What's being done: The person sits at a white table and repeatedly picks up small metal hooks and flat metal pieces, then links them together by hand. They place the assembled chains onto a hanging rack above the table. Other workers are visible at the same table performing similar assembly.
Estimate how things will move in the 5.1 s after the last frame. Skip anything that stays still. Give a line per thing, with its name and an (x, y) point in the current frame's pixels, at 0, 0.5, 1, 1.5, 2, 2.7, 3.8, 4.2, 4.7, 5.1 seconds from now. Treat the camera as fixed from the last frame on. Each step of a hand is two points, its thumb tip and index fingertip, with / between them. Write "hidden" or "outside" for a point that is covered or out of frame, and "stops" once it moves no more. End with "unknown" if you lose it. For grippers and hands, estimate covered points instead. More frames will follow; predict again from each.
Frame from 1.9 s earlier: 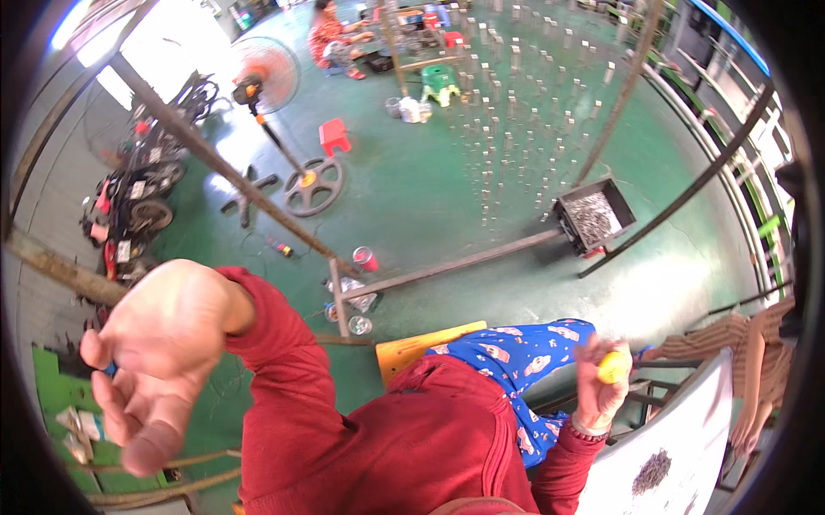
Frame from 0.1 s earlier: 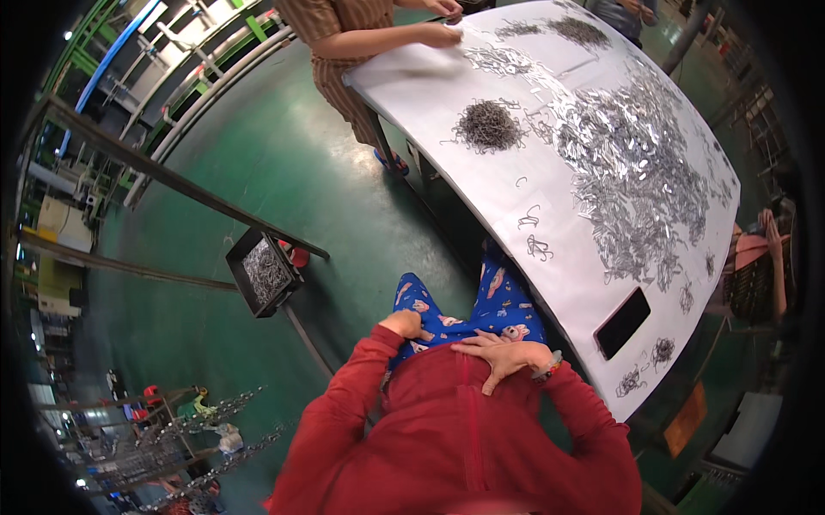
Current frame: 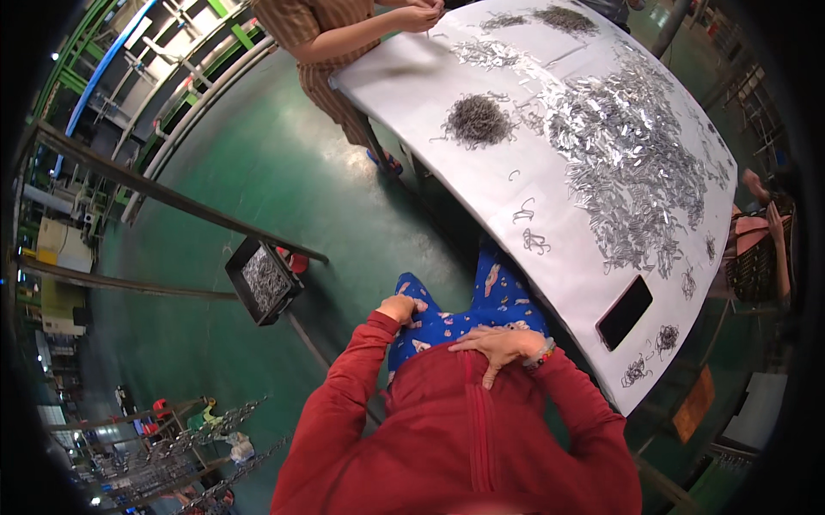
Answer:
chain of metal hooks and flat pieces: hidden hidden (417, 144) (421, 111) (445, 210) (499, 203) (472, 226) (481, 224) (495, 217) (490, 222)
flat metal piece: hidden hidden hidden hidden hidden hidden hidden (571, 198) (498, 213) hidden
left hand: (421, 325)/(419, 310) (406, 153)/(404, 149) (416, 142)/(414, 140) (418, 115)/(414, 113) (443, 208)/(442, 206) (494, 201)/(492, 197) (460, 226)/(462, 223) (472, 227)/(473, 223) (486, 225)/(487, 218) (482, 230)/(482, 223)
right hand: (489, 388)/(450, 347) (472, 296)/(454, 283) (595, 269)/(594, 251) (521, 349)/(519, 339) (577, 179)/(577, 180) (510, 202)/(507, 195) (577, 212)/(574, 206) (575, 205)/(570, 191) (500, 205)/(495, 196) (496, 213)/(494, 204)

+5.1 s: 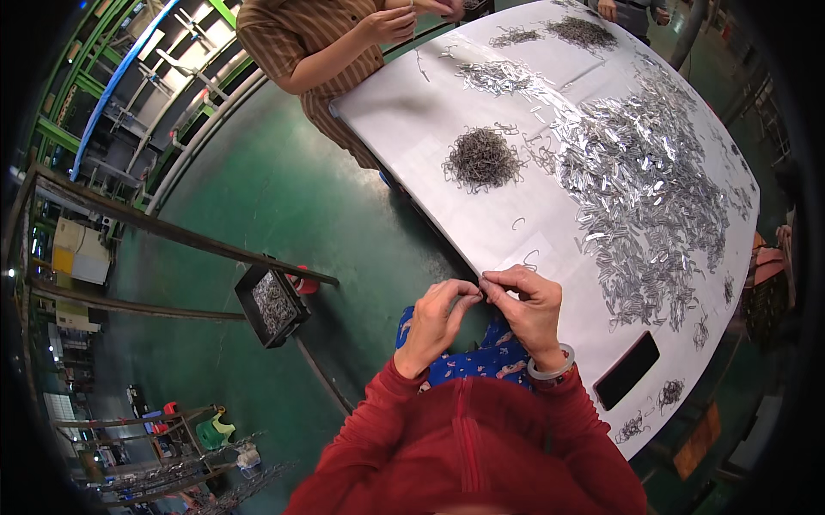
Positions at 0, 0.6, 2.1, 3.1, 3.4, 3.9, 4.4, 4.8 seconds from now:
chain of metal hooks and flat pieces: (482, 291) (488, 275) (457, 292) (461, 300) (461, 300) (471, 293) (477, 298) (475, 299)
flat metal piece: hidden hidden hidden hidden (559, 250) (492, 267) (479, 293) hidden
small metal hook: hidden (446, 167) (453, 288) hidden hidden hidden hidden hidden
left hand: (475, 297)/(475, 289) (443, 168)/(439, 166) (450, 294)/(447, 288) (452, 300)/(452, 295) (452, 302)/(452, 296) (464, 301)/(464, 295) (468, 307)/(468, 300) (431, 206)/(434, 210)
right hand: (488, 284)/(487, 274) (492, 279)/(490, 266) (469, 300)/(463, 282) (566, 240)/(564, 237) (562, 250)/(561, 248) (497, 267)/(495, 256) (483, 294)/(484, 284) (477, 302)/(477, 292)

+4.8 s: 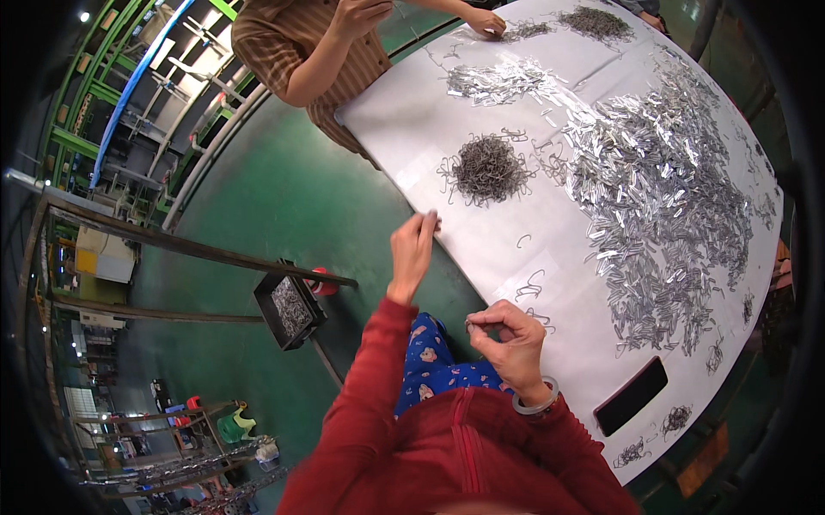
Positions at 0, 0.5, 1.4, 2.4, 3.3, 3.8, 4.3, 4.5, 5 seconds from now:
chain of metal hooks and flat pieces: (468, 326) (468, 335) (452, 327) (463, 322) (450, 330) (458, 337) (452, 324) (449, 320) (433, 323)
small metal hook: hidden hidden hidden hidden (445, 190) (434, 202) (448, 318) hidden hidden
left hand: (434, 220)/(438, 224) (434, 196)/(431, 195) (443, 320)/(441, 317) (452, 325)/(454, 321) (438, 196)/(435, 196) (432, 205)/(431, 203) (446, 324)/(442, 320) (446, 322)/(444, 317) (419, 319)/(418, 315)
right hand: (470, 328)/(470, 319) (471, 335)/(468, 327) (481, 320)/(476, 304) (469, 312)/(464, 299) (458, 333)/(454, 324) (464, 337)/(458, 329) (460, 329)/(457, 317) (459, 331)/(455, 319) (607, 283)/(596, 269)

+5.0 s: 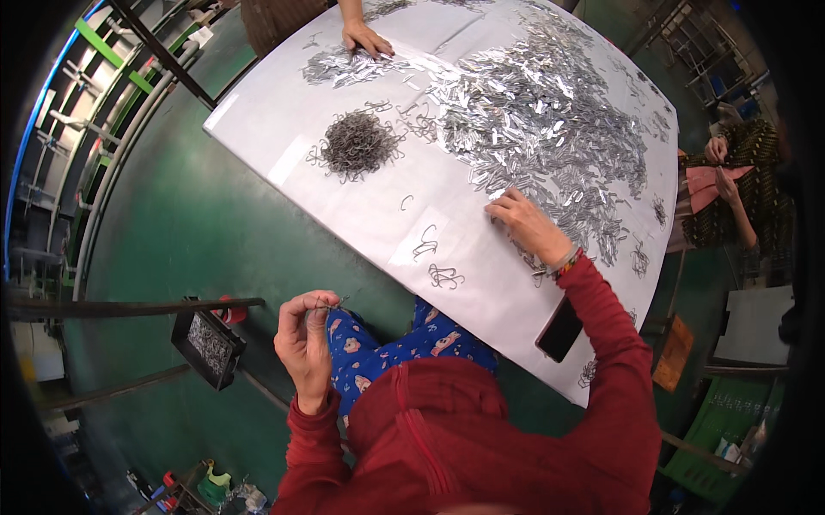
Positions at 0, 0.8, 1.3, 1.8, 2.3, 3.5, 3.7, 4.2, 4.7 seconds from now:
chain of metal hooks and flat pieces: (338, 305) (358, 301) (358, 302) (362, 307) (368, 317) (356, 309) (354, 307) (357, 313) (374, 304)
flat metal piece: (492, 214) (360, 277) (357, 298) hidden hidden hidden hidden hidden hidden
flat metal piece: hidden hidden hidden hidden hidden hidden hidden (478, 202) (400, 270)
left hand: (322, 305)/(320, 302) (348, 306)/(347, 301) (354, 307)/(344, 293) (314, 162)/(312, 159) (322, 179)/(323, 179) (355, 320)/(349, 314) (357, 312)/(351, 307) (339, 314)/(334, 313) (363, 312)/(362, 308)
right hand: (504, 222)/(489, 211) (373, 276)/(364, 266) (367, 300)/(356, 291) (373, 310)/(361, 299) (378, 319)/(366, 308) (369, 313)/(359, 302) (370, 314)/(358, 301) (482, 201)/(476, 198) (410, 270)/(399, 248)

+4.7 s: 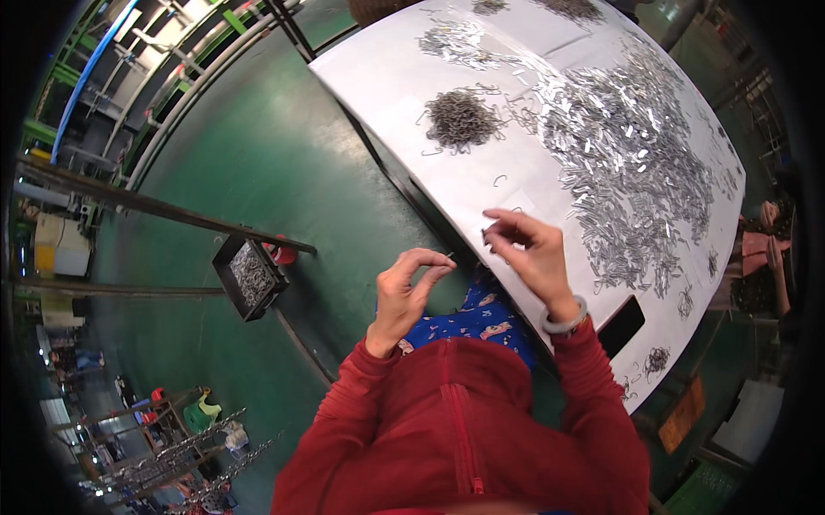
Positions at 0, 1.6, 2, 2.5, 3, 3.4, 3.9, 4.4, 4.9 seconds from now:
small metal hook: (432, 152) (436, 154) (437, 157) (449, 238) hidden hidden hidden hidden hidden
left hand: (439, 267)/(440, 262) (426, 166)/(426, 164) (430, 164)/(429, 159) (445, 252)/(442, 245) (433, 246)/(434, 243) (425, 254)/(425, 252) (442, 266)/(445, 264) (450, 269)/(450, 264) (426, 205)/(421, 196)
right hand: (495, 238)/(491, 215) (455, 265)/(454, 252) (455, 259)/(452, 248) (459, 256)/(455, 245) (528, 236)/(522, 220) (564, 234)/(556, 221) (461, 256)/(455, 242) (468, 256)/(464, 245) (456, 270)/(453, 258)

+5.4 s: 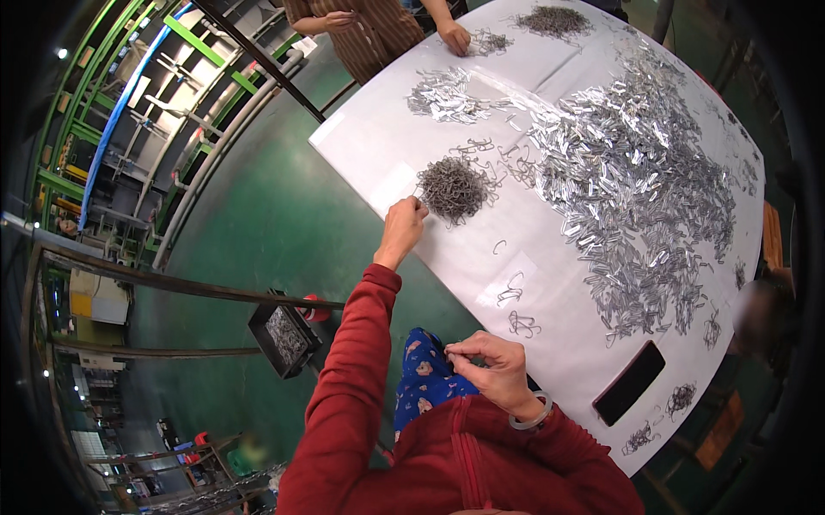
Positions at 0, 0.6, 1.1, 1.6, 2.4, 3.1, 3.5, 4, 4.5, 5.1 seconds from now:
chain of metal hooks and flat pieces: (449, 354) (432, 360) (434, 367) (437, 353) (426, 349) (431, 348) (451, 345) (454, 351) (447, 376) (437, 398)
flat metal piece: hidden hidden hidden hidden hidden (584, 237) (473, 313) (453, 350) hidden hidden
small metal hook: hidden hidden (428, 182) (426, 342) (424, 344) hidden hidden hidden hidden hidden
left hand: (424, 209)/(420, 208) (408, 172)/(414, 166) (423, 182)/(424, 183) (420, 346)/(420, 340) (423, 349)/(422, 346) (416, 344)/(417, 341) (441, 348)/(443, 343) (447, 355)/(445, 347) (449, 223)/(446, 222) (481, 247)/(480, 243)
right hand: (455, 358)/(449, 350) (441, 363)/(434, 356) (442, 370)/(433, 364) (445, 358)/(438, 351) (438, 355)/(429, 344) (585, 251)/(584, 249) (481, 315)/(479, 309) (459, 355)/(455, 350) (453, 381)/(451, 377) (445, 400)/(441, 394)

